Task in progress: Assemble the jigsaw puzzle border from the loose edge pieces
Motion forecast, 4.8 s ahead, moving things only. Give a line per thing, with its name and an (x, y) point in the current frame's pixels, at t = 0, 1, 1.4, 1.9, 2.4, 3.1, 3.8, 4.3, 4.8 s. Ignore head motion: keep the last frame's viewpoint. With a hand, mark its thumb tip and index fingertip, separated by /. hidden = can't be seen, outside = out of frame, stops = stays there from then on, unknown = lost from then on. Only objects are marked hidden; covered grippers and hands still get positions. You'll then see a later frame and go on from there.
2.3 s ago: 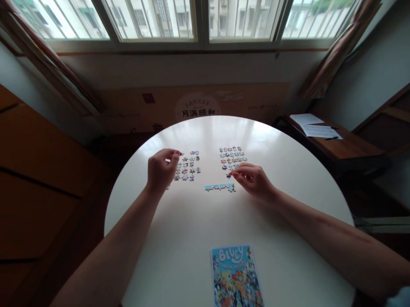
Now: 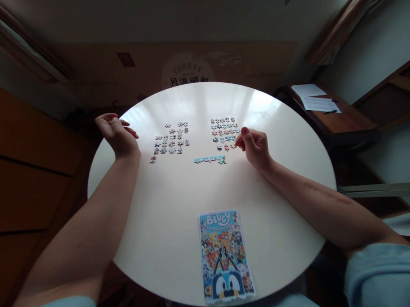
small jigsaw edge piece: (179, 131) (179, 131) (179, 131) (179, 131) (179, 131) (179, 131) (172, 132) (173, 132) (171, 128)
left hand: (114, 123)/(115, 115) (131, 125)/(124, 121) (135, 126)/(128, 121) (127, 128)/(125, 124) (128, 127)/(127, 125) (148, 121)/(149, 117) (173, 130)/(174, 131) (172, 133)/(174, 132) (173, 130)/(171, 129)
right hand: (243, 126)/(236, 146) (233, 139)/(232, 159) (233, 138)/(232, 158) (233, 139)/(232, 158) (233, 139)/(232, 158) (235, 132)/(232, 151) (232, 131)/(230, 151) stops

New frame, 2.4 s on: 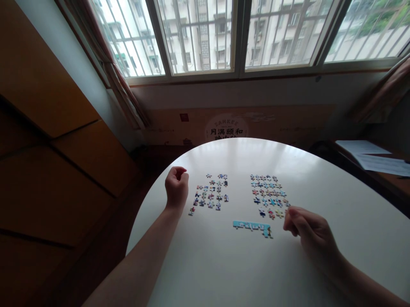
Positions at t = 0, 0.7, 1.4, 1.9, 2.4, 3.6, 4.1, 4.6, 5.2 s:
small jigsaw edge piece: (220, 183) (220, 183) (216, 181) (217, 181) (217, 177) (273, 218) (273, 221) (274, 228) (272, 229)
left hand: (186, 175)/(185, 173) (204, 174)/(204, 169) (218, 180)/(217, 179) (216, 181)/(218, 181) (218, 180)/(217, 178) (277, 242)/(271, 220) (269, 228)/(270, 220) (274, 233)/(273, 227) (270, 231)/(268, 226)
right hand: (292, 211)/(289, 234) (294, 203)/(288, 223) (292, 203)/(286, 224) (292, 202)/(285, 223) (291, 202)/(285, 223) (277, 240)/(275, 239) (278, 227)/(275, 221) (276, 230)/(275, 224) (279, 234)/(274, 233)

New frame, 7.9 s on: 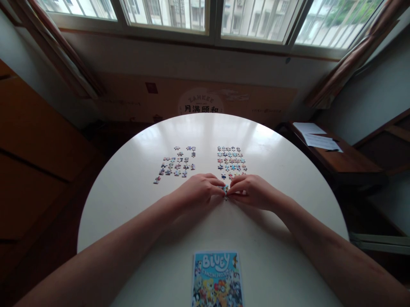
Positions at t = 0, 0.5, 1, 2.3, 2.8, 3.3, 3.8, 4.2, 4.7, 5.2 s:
left hand: (216, 191)/(228, 198) (206, 184)/(221, 186) (198, 182)/(197, 188) (194, 182)/(193, 189) (192, 183)/(192, 191) (192, 183)/(193, 190) (192, 184)/(193, 190) (192, 183)/(194, 189) (192, 184)/(193, 189) (193, 179)/(194, 186)
right hand: (230, 197)/(227, 199) (232, 195)/(229, 197) (234, 194)/(229, 197) (233, 191)/(229, 194) (232, 188)/(227, 192) stops

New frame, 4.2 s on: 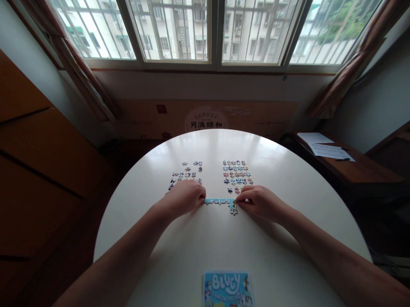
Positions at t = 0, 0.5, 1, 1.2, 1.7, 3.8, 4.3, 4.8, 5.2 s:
left hand: (200, 198)/(203, 204) (201, 198)/(202, 204) (202, 194)/(203, 200) (204, 192)/(205, 198) (208, 186)/(209, 189) unknown
right hand: (240, 203)/(236, 207) (240, 203)/(236, 207) (241, 201)/(235, 205) (241, 199)/(235, 203) (238, 196)/(232, 198) unknown

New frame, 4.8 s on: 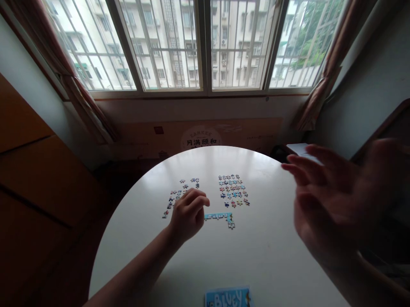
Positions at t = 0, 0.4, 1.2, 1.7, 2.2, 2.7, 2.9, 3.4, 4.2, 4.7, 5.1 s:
left hand: (199, 201)/(207, 208) (196, 209)/(201, 213) (193, 205)/(199, 209) (197, 206)/(201, 212) (198, 205)/(202, 212) (198, 206)/(204, 212) (200, 209)/(207, 215) (214, 218)/(228, 222) (214, 220)/(230, 223) (211, 216)/(229, 222) (209, 212)/(218, 224)
right hand: (298, 191)/(378, 144) (245, 200)/(242, 183) (253, 213)/(246, 213) (253, 214)/(252, 215) (252, 217)/(252, 218) (251, 205)/(243, 205) (245, 199)/(238, 197) (239, 221)/(236, 225) (239, 224)/(235, 228) (240, 222)/(234, 227) (239, 219)/(233, 223)

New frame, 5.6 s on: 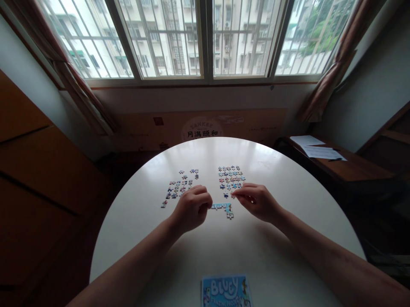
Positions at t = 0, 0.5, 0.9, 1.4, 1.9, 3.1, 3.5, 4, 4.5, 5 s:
left hand: (202, 201)/(208, 211) (203, 205)/(207, 212) (170, 175)/(178, 184) (170, 169)/(181, 182) (185, 174)/(192, 187) (187, 181)/(186, 197) (175, 173)/(175, 192) (165, 168)/(173, 189) (164, 170)/(172, 175) (173, 175)/(176, 167)
right hand: (238, 196)/(232, 197) (239, 195)/(232, 195) (241, 191)/(235, 192) (244, 188)/(238, 188) (246, 185)/(241, 185) (245, 185)/(239, 185) (244, 186)/(238, 186) (244, 186)/(239, 186) (245, 185)/(239, 181) (247, 182)/(242, 176)

